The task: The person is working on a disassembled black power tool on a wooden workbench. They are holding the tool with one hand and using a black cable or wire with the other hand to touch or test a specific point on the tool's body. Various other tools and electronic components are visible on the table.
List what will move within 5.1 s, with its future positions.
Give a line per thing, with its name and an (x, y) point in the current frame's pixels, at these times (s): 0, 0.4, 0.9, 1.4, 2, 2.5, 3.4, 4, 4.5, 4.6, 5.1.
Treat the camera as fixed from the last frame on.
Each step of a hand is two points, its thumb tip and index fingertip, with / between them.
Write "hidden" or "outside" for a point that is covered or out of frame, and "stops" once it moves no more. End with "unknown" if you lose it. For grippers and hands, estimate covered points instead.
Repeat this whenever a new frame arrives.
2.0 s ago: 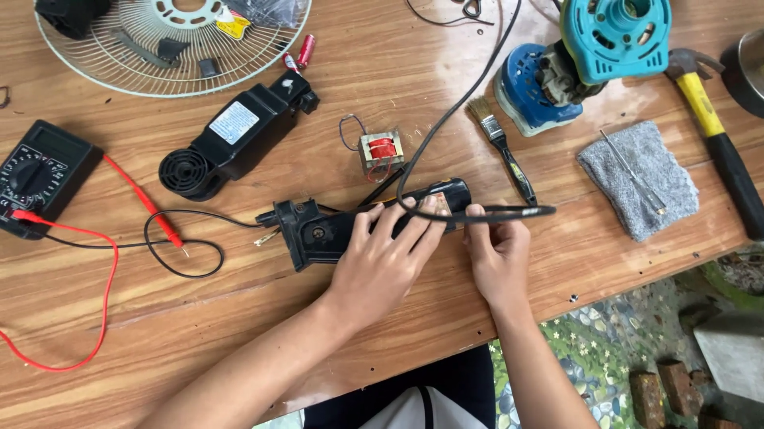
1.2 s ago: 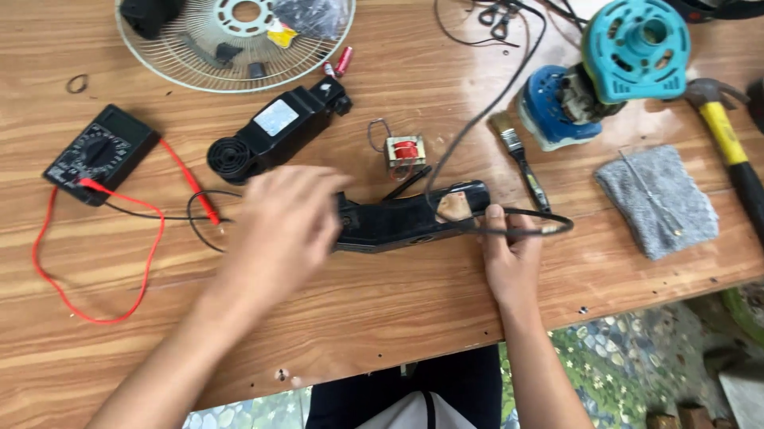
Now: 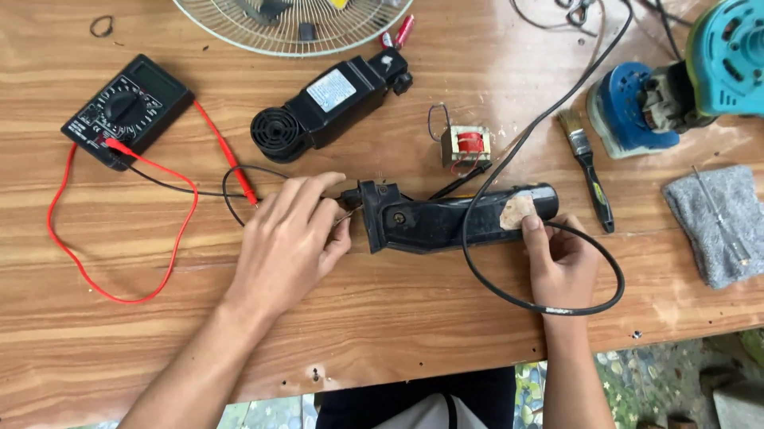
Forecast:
black power cable: (474, 200) (476, 197) (480, 187) (482, 189) (482, 188) (482, 187) (481, 190) (477, 188) (494, 186) (497, 187) (501, 197)
left hand: (339, 220)/(330, 221) (352, 223)/(347, 222) (354, 222)/(337, 220) (350, 229)/(342, 227) (353, 227)/(344, 221) (368, 225)/(357, 218) (354, 232)/(343, 233) (362, 237)/(362, 222) (358, 231)/(350, 228) (357, 232)/(351, 229) (365, 238)/(357, 234)
right hand: (532, 217)/(535, 242) (530, 218)/(549, 221) (527, 212)/(550, 236) (530, 211)/(554, 233) (532, 213)/(547, 221) (527, 212)/(547, 224) (536, 211)/(545, 223) (538, 218)/(548, 217) (561, 217)/(549, 211) (560, 218)/(549, 212) (567, 221)/(558, 219)

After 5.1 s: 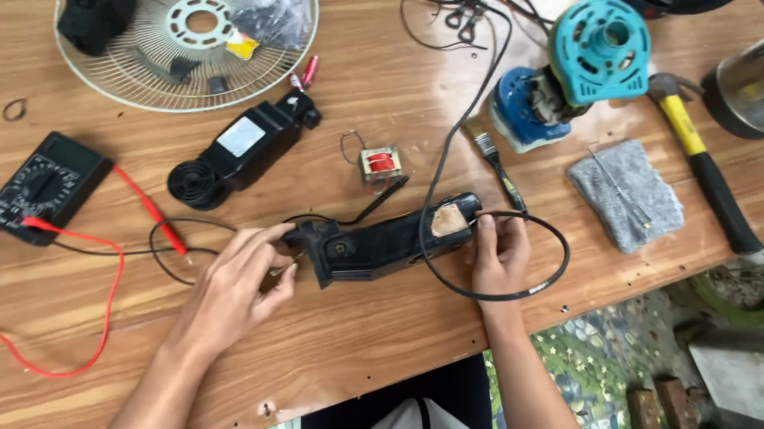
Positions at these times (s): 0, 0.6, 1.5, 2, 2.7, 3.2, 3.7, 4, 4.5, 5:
left hand: (294, 269)/(286, 267) (289, 267)/(276, 267) (312, 291)/(287, 245) (288, 265)/(284, 259) (281, 294)/(283, 269) (287, 280)/(287, 263) (292, 269)/(283, 277) (288, 270)/(283, 279) stops
right hand: (487, 219)/(480, 218) (494, 217)/(486, 232) (482, 215)/(477, 239) (481, 227)/(475, 222) (485, 220)/(480, 215) (497, 220)/(492, 216) stops

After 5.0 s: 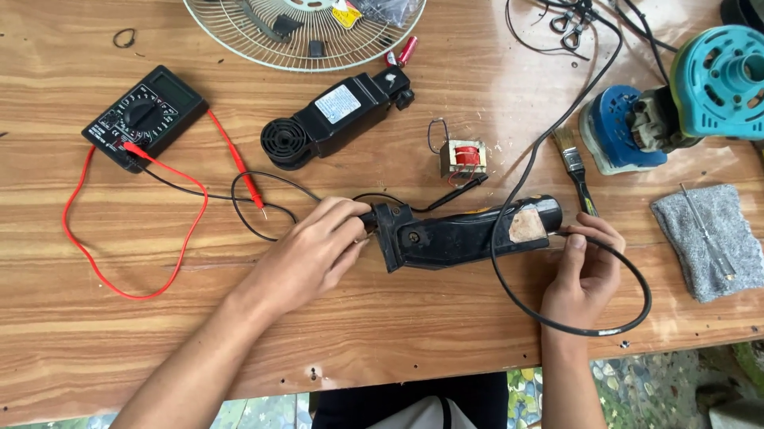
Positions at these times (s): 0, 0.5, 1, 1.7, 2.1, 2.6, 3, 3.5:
left hand: (359, 243)/(356, 247) (359, 250)/(353, 247) (362, 251)/(349, 247) (365, 241)/(354, 239) (369, 244)/(359, 245) (367, 243)/(357, 245) (358, 237)/(351, 237) (352, 228)/(350, 233)
right hand: (585, 232)/(575, 231) (580, 230)/(570, 229) (580, 234)/(567, 229) (574, 230)/(561, 231) (571, 232)/(559, 231) (572, 232)/(558, 228) (575, 235)/(560, 231) (584, 235)/(565, 230)

